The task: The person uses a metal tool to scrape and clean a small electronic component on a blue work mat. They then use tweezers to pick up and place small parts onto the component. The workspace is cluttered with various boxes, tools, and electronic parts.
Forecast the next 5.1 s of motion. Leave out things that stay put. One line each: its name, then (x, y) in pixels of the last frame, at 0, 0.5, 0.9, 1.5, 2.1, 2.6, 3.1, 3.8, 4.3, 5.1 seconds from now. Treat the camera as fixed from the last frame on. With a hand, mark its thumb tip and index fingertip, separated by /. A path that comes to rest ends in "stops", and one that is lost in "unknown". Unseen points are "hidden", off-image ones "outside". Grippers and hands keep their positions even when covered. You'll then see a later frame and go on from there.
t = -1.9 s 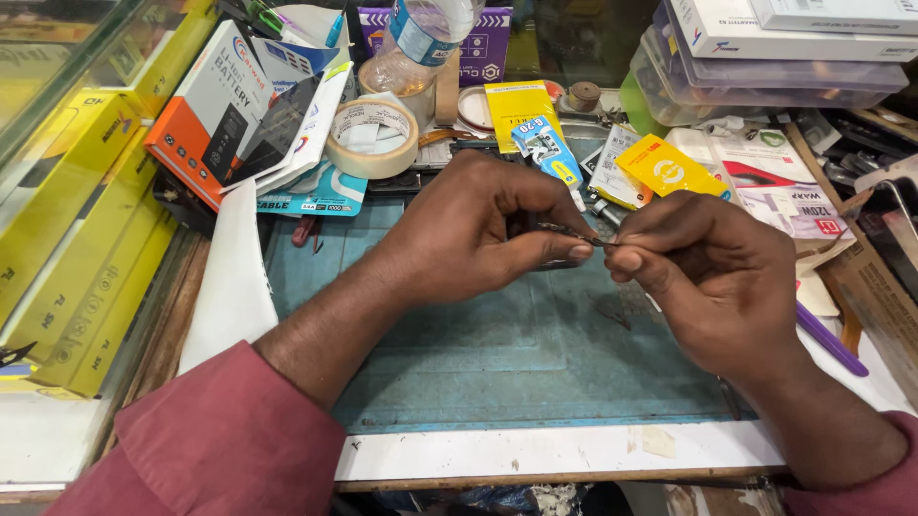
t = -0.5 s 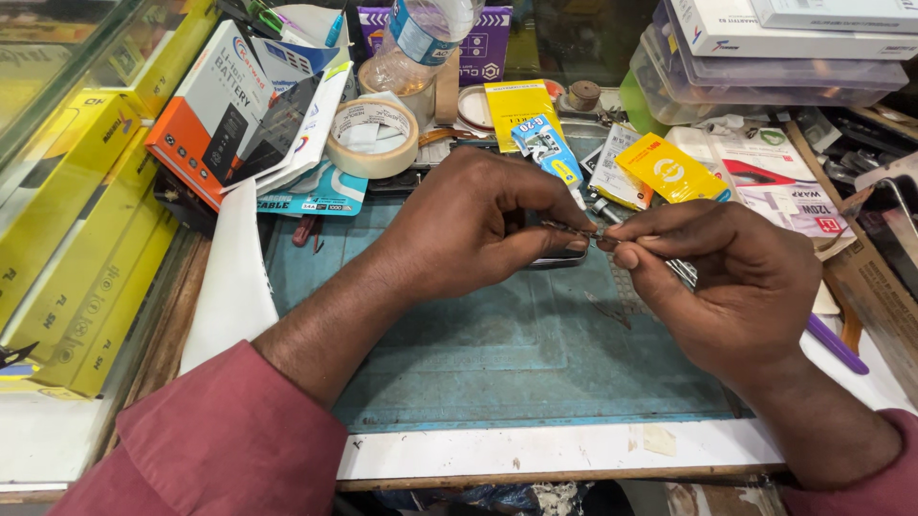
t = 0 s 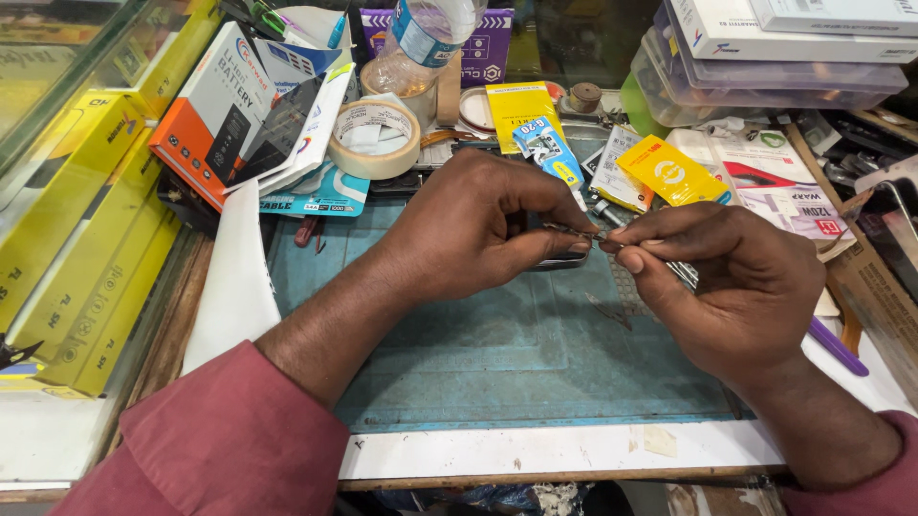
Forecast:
small circuit board: (577, 232) (570, 238) (582, 248) (574, 235) (583, 231) (584, 234) (586, 221) (576, 239) (527, 332) (528, 332)
left hand: (576, 251)/(584, 230) (566, 256)/(569, 239) (583, 273)/(582, 260) (578, 258)/(586, 234) (575, 262)/(556, 251) (577, 254)/(560, 256) (576, 244)/(600, 197) (551, 226)/(584, 210) (519, 311)/(525, 309) (510, 297)/(518, 307)
right hand: (636, 259)/(664, 255) (616, 264)/(635, 261) (656, 264)/(678, 262) (629, 263)/(655, 255) (613, 276)/(632, 265) (622, 261)/(639, 248) (625, 252)/(637, 243) (621, 241)/(610, 223) (575, 326)/(558, 306) (563, 335)/(552, 312)

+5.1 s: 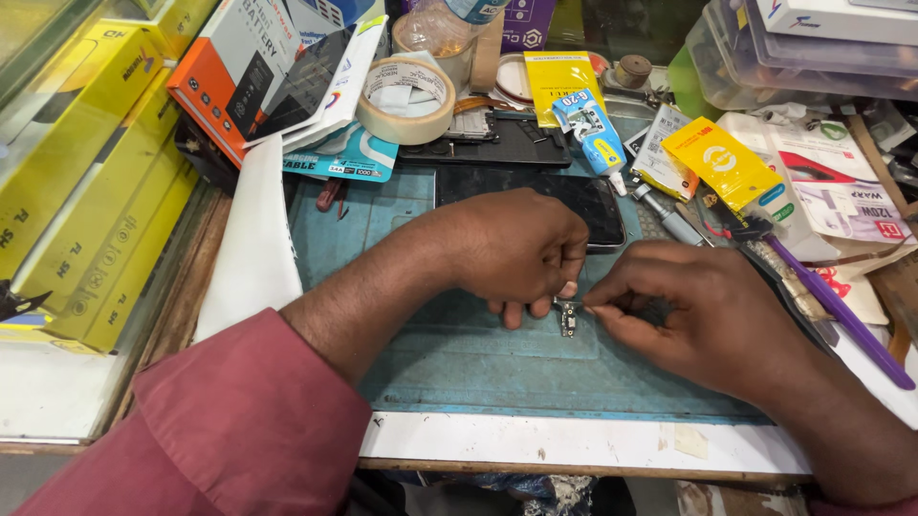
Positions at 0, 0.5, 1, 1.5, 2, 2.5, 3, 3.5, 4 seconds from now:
long metal scraper tool: (822, 403) (822, 403) (822, 403) (822, 403) (822, 403) (822, 403) (822, 403) (807, 363) (913, 266)
left hand: (550, 278)/(558, 290) (550, 280)/(556, 287) (551, 280)/(554, 288) (542, 315)/(547, 293) (535, 320)/(526, 296) (538, 330)/(526, 294) (528, 332)/(527, 300) (528, 331)/(527, 299) (533, 325)/(525, 301)
right hand: (603, 324)/(595, 298) (603, 327)/(598, 304) (601, 323)/(598, 303) (600, 322)/(593, 307) (640, 273)/(635, 247) (668, 262)/(656, 245) (737, 304)/(756, 303) (747, 319)/(763, 303) (799, 275)/(812, 249)

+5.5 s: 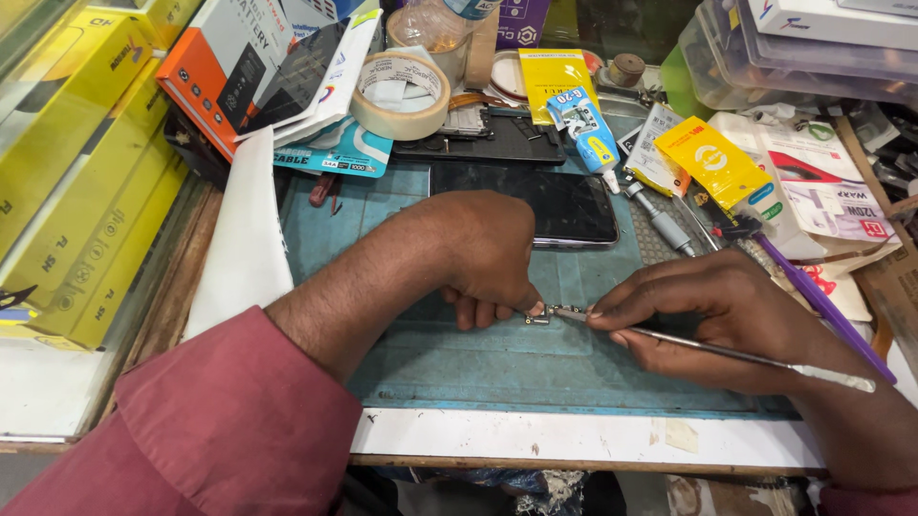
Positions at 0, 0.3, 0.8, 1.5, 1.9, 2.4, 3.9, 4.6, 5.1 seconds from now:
long metal scraper tool: (713, 348) (717, 351) (718, 353) (708, 344) (710, 349) (717, 341) (725, 340) stops

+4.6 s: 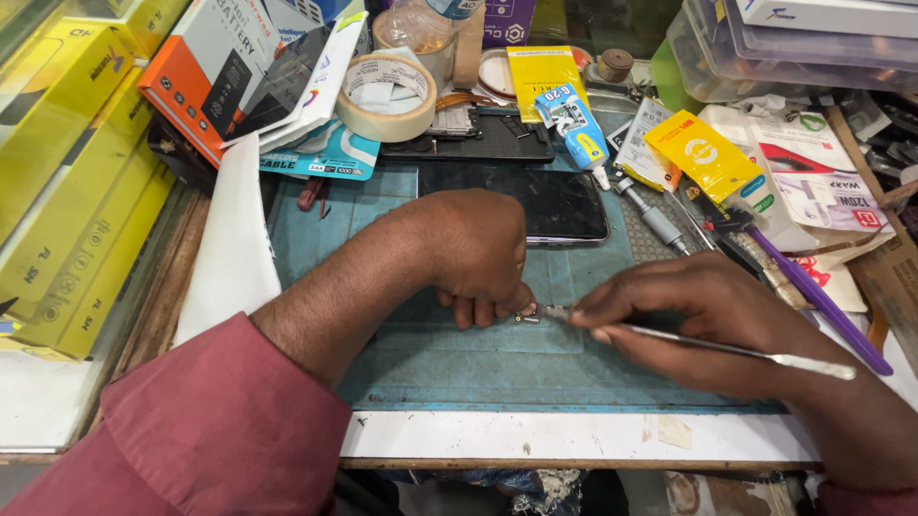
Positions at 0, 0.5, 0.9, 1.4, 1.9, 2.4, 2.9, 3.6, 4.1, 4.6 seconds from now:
long metal scraper tool: (697, 343) (697, 339) (700, 340) (724, 342) (721, 340) (713, 355) (693, 352) (690, 365) (689, 360) (688, 369)
left hand: (514, 313)/(489, 316) (525, 308)/(492, 316) (519, 297)/(494, 306) (523, 308)/(506, 292) (519, 335)/(535, 303) (524, 319)/(525, 303) (521, 312)/(527, 304) (515, 305)/(521, 302) stops
right hand: (606, 345)/(583, 331) (610, 345)/(588, 333) (609, 343)/(586, 329) (621, 333)/(607, 319) (622, 326)/(611, 310) (618, 352)/(600, 336) (603, 352)/(581, 333) (603, 363)/(580, 344) (607, 359)/(589, 338) (602, 364)/(579, 347)

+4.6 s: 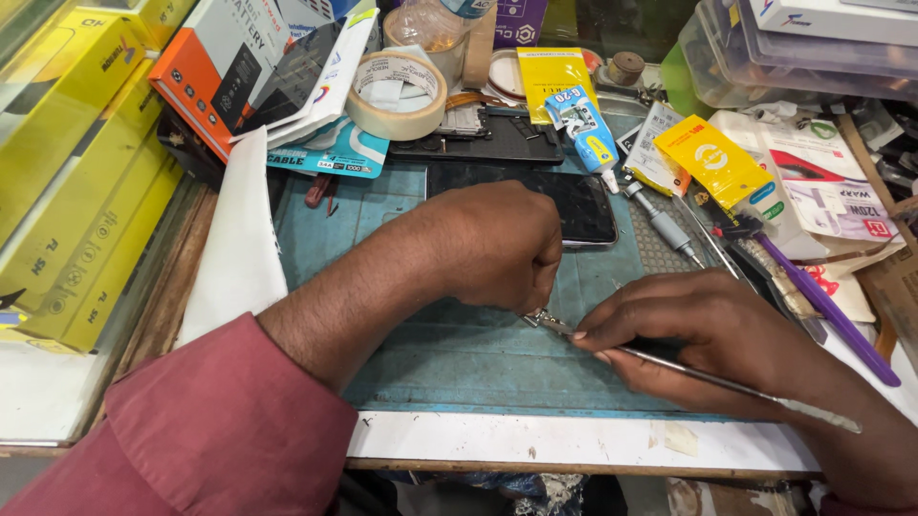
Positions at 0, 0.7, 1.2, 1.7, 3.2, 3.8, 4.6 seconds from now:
long metal scraper tool: (697, 373) (700, 369) (726, 360) (725, 352) (717, 371) stops
left hand: (523, 303)/(525, 301) (526, 304)/(526, 301) (525, 304)/(527, 305) (535, 319)/(523, 292) (535, 308)/(544, 302) stops
right hand: (610, 366)/(586, 349) (609, 362)/(589, 344) (630, 354)/(618, 340) (629, 335)/(618, 316) (623, 360)/(609, 338) stops

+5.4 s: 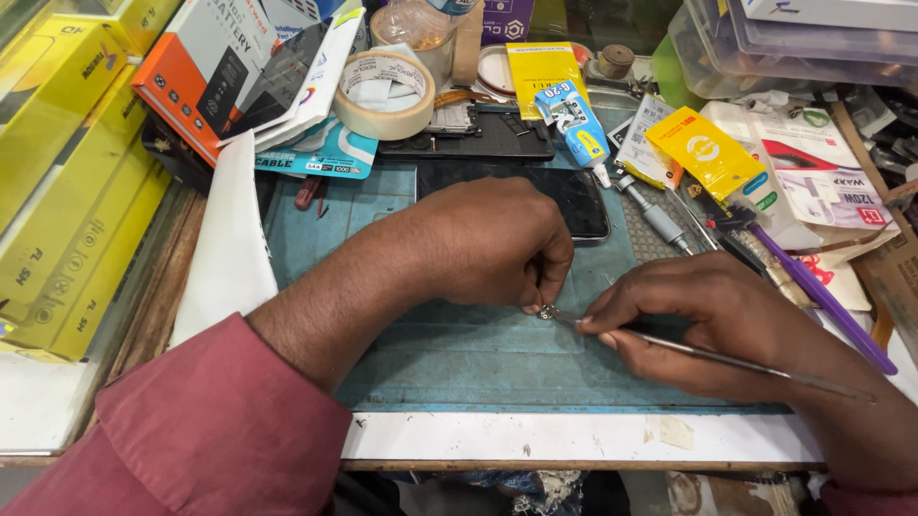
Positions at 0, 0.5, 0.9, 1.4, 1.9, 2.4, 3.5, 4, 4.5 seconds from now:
right hand: (615, 351)/(598, 335) (617, 356)/(609, 347) (614, 350)/(607, 341) (618, 344)/(615, 340) (624, 351)/(620, 350) (620, 346)/(617, 341) (616, 349)/(607, 341) (620, 358)/(611, 352) (614, 349)/(605, 341)

